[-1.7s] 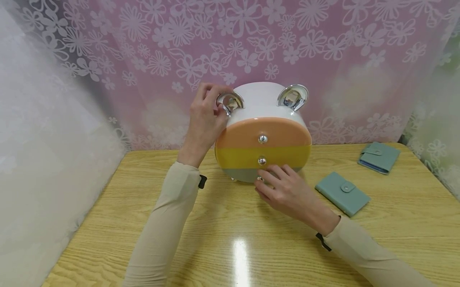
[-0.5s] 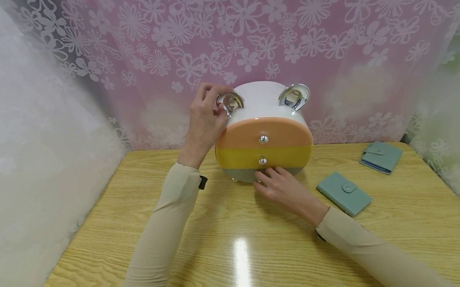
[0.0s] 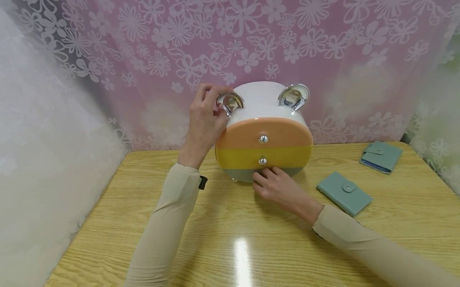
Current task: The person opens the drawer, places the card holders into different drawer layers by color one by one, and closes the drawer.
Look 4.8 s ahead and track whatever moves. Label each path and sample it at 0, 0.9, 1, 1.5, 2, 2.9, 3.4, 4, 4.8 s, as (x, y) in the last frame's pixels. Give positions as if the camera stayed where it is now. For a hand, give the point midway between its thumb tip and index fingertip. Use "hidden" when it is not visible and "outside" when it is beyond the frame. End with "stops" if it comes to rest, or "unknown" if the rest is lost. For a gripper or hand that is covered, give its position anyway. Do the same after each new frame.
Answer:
gray-green drawer with silver knob: (252, 174) (250, 175) (250, 175) (251, 174) (254, 174) (261, 175) (262, 176) (263, 178) (264, 180)
right hand: (265, 182) (264, 181) (264, 180) (263, 180) (263, 181) (263, 186) (263, 189) (265, 192) (265, 196)

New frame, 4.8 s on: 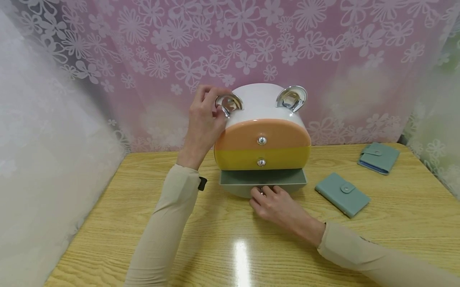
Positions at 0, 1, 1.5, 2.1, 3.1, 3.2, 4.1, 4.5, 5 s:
gray-green drawer with silver knob: (262, 181) (262, 184) (263, 185) (264, 187) (264, 189) stops
right hand: (263, 197) (264, 203) (263, 206) (264, 210) (264, 215) (264, 215) (262, 217) (268, 209) (273, 205)

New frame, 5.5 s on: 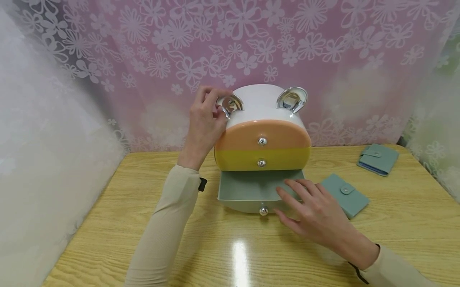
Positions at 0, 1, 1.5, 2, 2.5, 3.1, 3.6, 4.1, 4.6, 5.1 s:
long teal card holder: (344, 195) (344, 195) (344, 195) (344, 195) (344, 195) (344, 195) (344, 195) (331, 193) (331, 192) (333, 187)
right hand: (281, 200) (298, 193) (311, 191) (320, 187) (327, 186) (331, 187) (336, 193) (336, 198) (337, 193) (344, 189)

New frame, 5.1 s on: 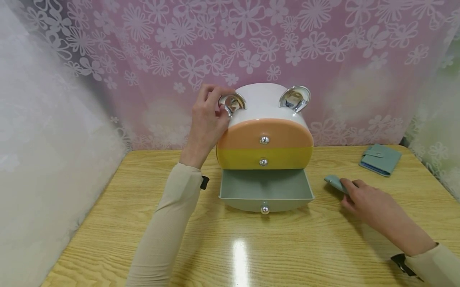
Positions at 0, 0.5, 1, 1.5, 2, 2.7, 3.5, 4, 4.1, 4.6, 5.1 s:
long teal card holder: (338, 185) (340, 185) (341, 182) (341, 179) (340, 179) (338, 179) (323, 180) (305, 184) (303, 183) (290, 182) (280, 182)
right hand: (346, 189) (351, 189) (352, 185) (355, 184) (355, 184) (351, 186) (337, 189) (319, 192) (317, 192) (303, 189) (292, 185)

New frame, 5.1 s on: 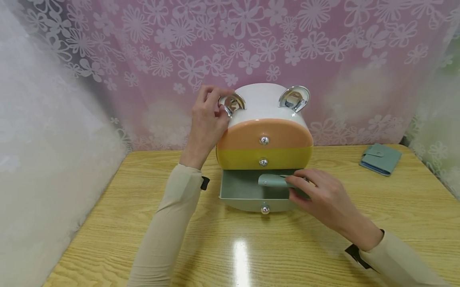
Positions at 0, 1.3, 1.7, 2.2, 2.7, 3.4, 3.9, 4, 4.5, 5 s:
long teal card holder: (280, 182) (270, 183) (268, 187) stops
right hand: (292, 185) (283, 186) (283, 186) (284, 186) (287, 186) (298, 178) (306, 173) (308, 173) (318, 169) (329, 164)

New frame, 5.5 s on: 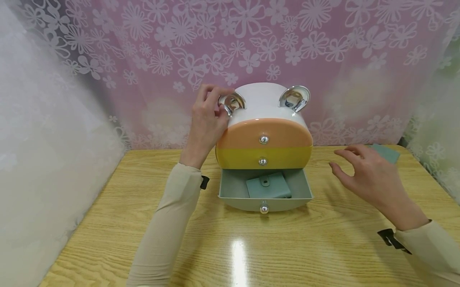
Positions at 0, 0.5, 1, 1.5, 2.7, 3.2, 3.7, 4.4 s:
square teal card holder: (387, 154) (387, 154) (387, 154) (387, 154) hidden (375, 160) (372, 161) (369, 162)
right hand: (337, 160) (344, 155) (352, 154) (361, 153) unknown

